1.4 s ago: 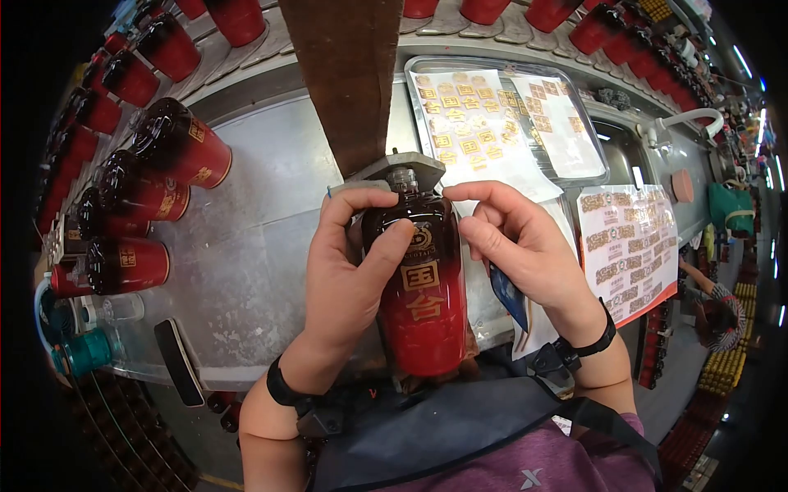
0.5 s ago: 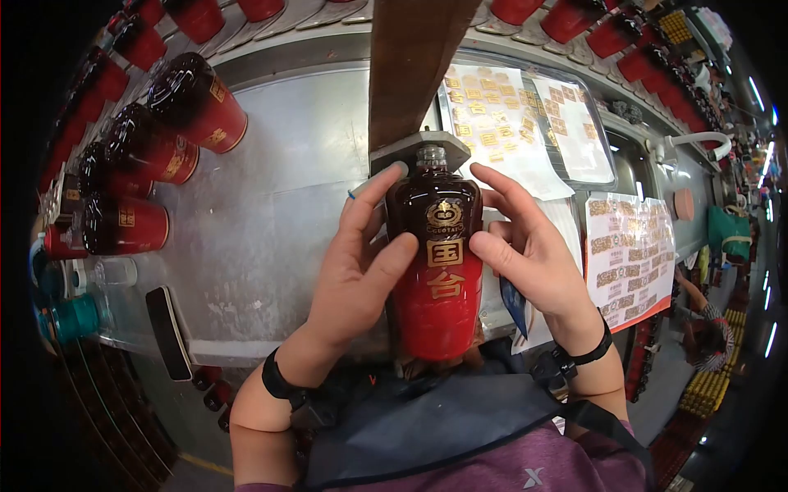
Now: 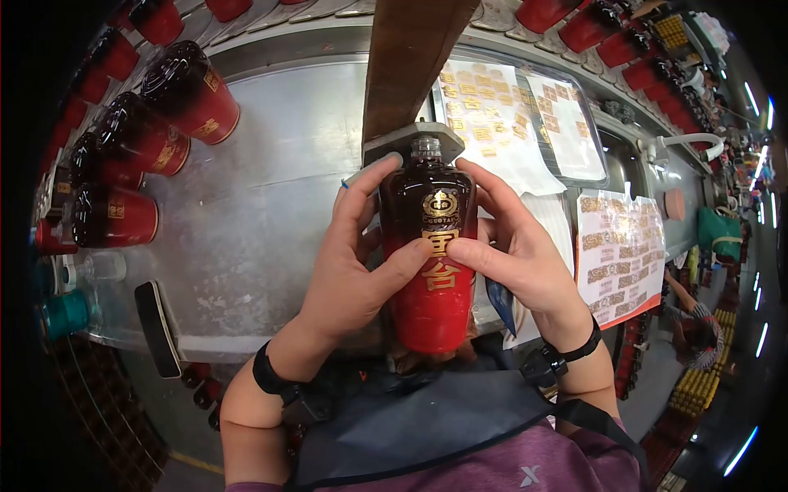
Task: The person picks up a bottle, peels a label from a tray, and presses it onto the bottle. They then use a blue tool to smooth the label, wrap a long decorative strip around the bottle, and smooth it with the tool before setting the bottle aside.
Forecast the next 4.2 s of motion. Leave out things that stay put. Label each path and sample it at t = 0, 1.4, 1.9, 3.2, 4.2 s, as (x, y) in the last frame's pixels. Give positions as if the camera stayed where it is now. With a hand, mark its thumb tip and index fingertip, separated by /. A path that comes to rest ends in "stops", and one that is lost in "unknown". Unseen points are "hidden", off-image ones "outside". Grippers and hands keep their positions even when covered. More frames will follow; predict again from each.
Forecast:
blue plastic scraper: (500, 301) (499, 323) (507, 324) (503, 329) (521, 260)
left hand: (426, 248)/(394, 166) (435, 280)/(377, 176) (443, 281)/(385, 177) (436, 273)/(384, 178) (435, 241)/(401, 170)
right hand: (449, 251)/(460, 170) (448, 280)/(471, 182) (456, 282)/(473, 186) (455, 283)/(472, 194) (509, 191)/(479, 171)

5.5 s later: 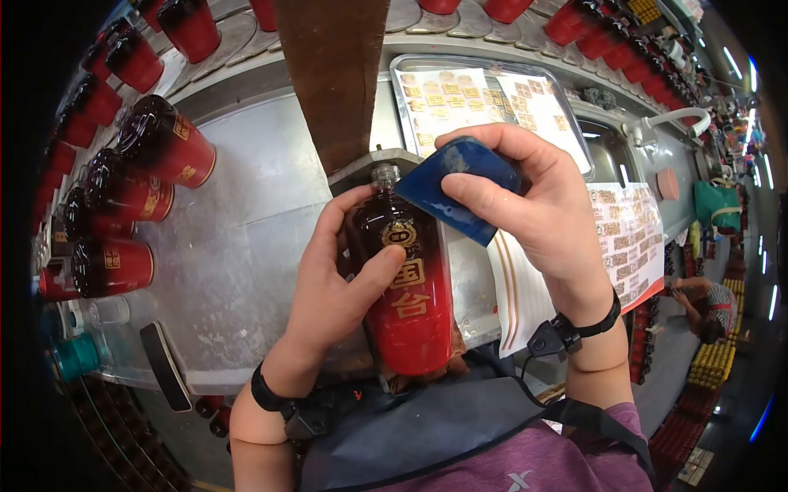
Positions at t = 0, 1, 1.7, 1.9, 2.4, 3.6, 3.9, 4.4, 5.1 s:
blue plastic scraper: (453, 187) (403, 288) (393, 276) (395, 353) (410, 270) (405, 319) (395, 409) (560, 340) (661, 258)
left hand: (400, 250)/(373, 191) (399, 368)/(339, 253) (399, 363)/(344, 259) (397, 362)/(347, 260) (399, 368)/(351, 259) (399, 365)/(350, 259) (399, 358)/(350, 258) (393, 356)/(349, 278) (396, 356)/(376, 296)
right hand: (453, 184)/(444, 152) (449, 317)/(416, 303) (431, 305)/(402, 286) (434, 352)/(396, 333) (463, 309)/(411, 271) (443, 330)/(424, 310) (429, 390)/(409, 382) (565, 349)/(563, 318) (664, 241)/(664, 250)

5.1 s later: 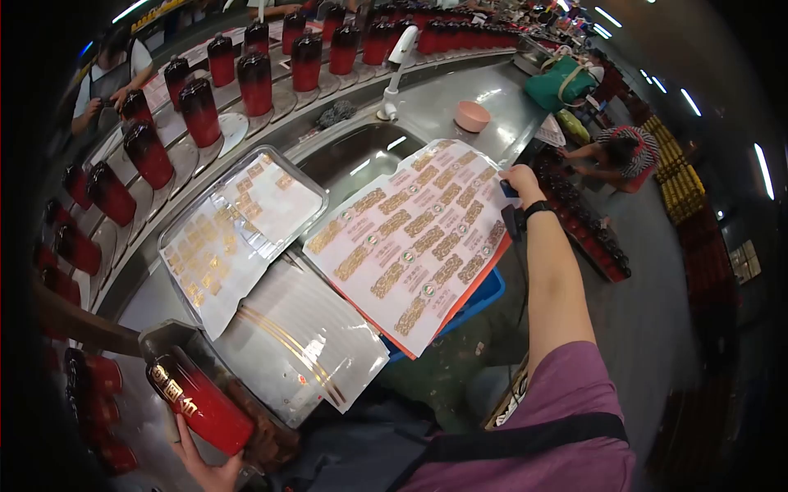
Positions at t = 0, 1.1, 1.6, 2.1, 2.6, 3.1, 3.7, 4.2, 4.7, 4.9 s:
blue plastic scraper: (508, 188) (471, 209) (390, 331) (299, 457) (287, 417) (275, 411) stops
long gold decorative strip: hidden hidden outside (234, 458) (213, 419) (210, 415) stops
left hand: (236, 447)/(175, 412) (239, 456)/(179, 420) outside/(261, 490) (223, 477)/(220, 473) (195, 442)/(195, 437) (192, 436)/(193, 434) stops
right hand: (496, 173)/(507, 178) (452, 178)/(446, 170) outside (260, 433)/(257, 427) (235, 388)/(241, 386) stops

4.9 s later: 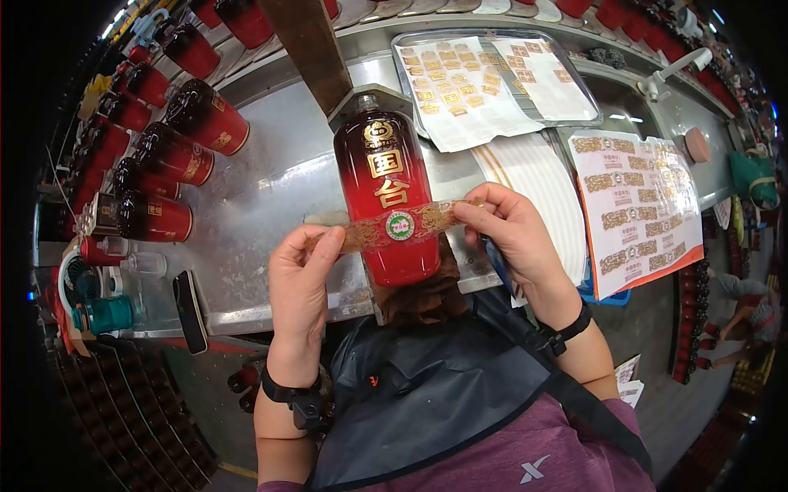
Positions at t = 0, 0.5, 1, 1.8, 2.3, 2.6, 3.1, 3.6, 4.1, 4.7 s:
left hand: (334, 232)/(338, 232) (331, 232)/(338, 234) (335, 231)/(341, 230) (338, 231)/(344, 232) (341, 231)/(345, 227) (324, 218)/(307, 190) (399, 220)/(352, 166) (398, 208)/(367, 166) (404, 221)/(363, 168) (395, 221)/(372, 181)

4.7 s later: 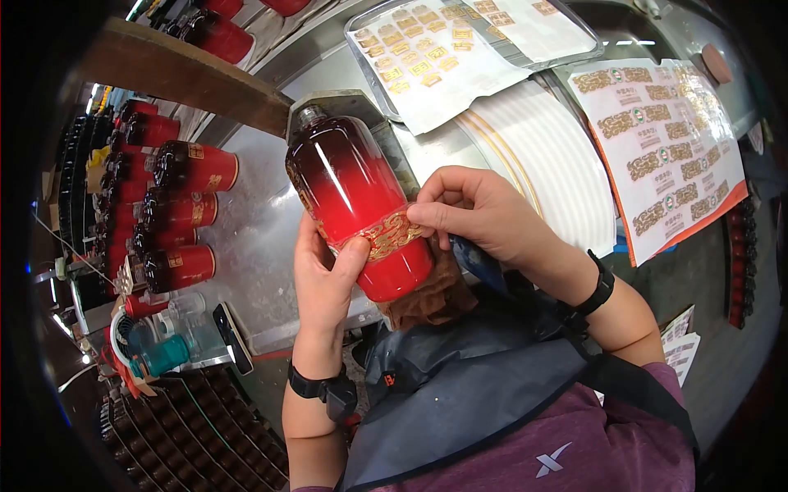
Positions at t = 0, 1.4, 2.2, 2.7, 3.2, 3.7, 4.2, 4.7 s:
blue plastic scraper: (477, 262) (485, 271) (480, 261) (478, 257) (489, 274) (488, 268) (480, 262) (481, 258)
left hand: (362, 237)/(339, 194) (374, 235)/(342, 190) (370, 230)/(344, 191) (364, 225)/(341, 192) (381, 230)/(310, 171) (381, 232)/(311, 171) (371, 224)/(308, 173) (380, 233)/(310, 173)

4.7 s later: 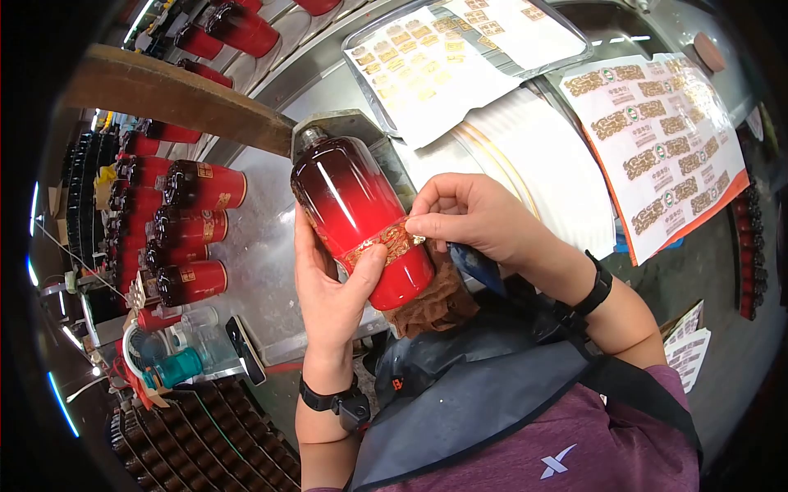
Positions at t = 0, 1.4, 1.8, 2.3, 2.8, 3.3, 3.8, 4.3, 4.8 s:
red and black bottle: (358, 219) (359, 219) (360, 219) (361, 219) (362, 218) (362, 219) (359, 220) (344, 230) (335, 235)
blue plastic scraper: (475, 267) hidden (480, 270) (473, 268) (451, 188) (422, 216) (420, 193) (395, 169) (451, 192)
long gold decorative strip: (385, 244) (385, 247) (385, 248) (385, 245) (381, 248) (375, 253) (373, 250) (356, 261) (353, 258)
left hand: (379, 246)/(312, 192) (360, 243)/(311, 194) (354, 241)/(316, 194) (378, 247)/(317, 193) (426, 311)/(297, 209) (412, 299)/(298, 211) (412, 301)/(295, 210) (388, 299)/(287, 217) (387, 303)/(292, 231)

